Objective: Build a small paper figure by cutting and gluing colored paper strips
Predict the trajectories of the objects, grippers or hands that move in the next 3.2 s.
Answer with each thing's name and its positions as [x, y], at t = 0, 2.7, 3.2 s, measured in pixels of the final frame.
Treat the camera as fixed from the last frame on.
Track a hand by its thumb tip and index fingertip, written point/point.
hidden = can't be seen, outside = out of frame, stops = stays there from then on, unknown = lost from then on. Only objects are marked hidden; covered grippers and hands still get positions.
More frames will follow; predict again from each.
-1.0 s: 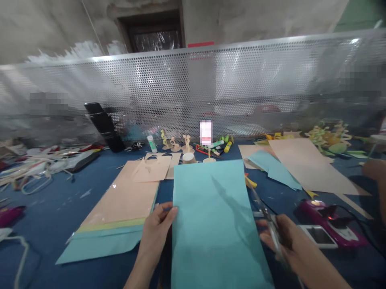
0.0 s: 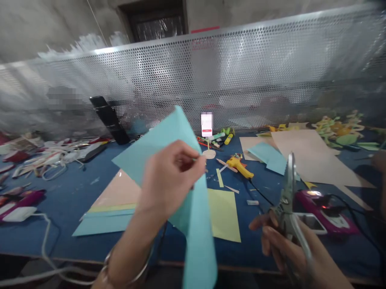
large light blue paper sheet: [181, 189] [181, 213] [182, 225]
metal scissors: [289, 213] hidden [246, 235]
left hand: [202, 159]/[195, 165] [213, 236]/[214, 234] [221, 255]/[220, 275]

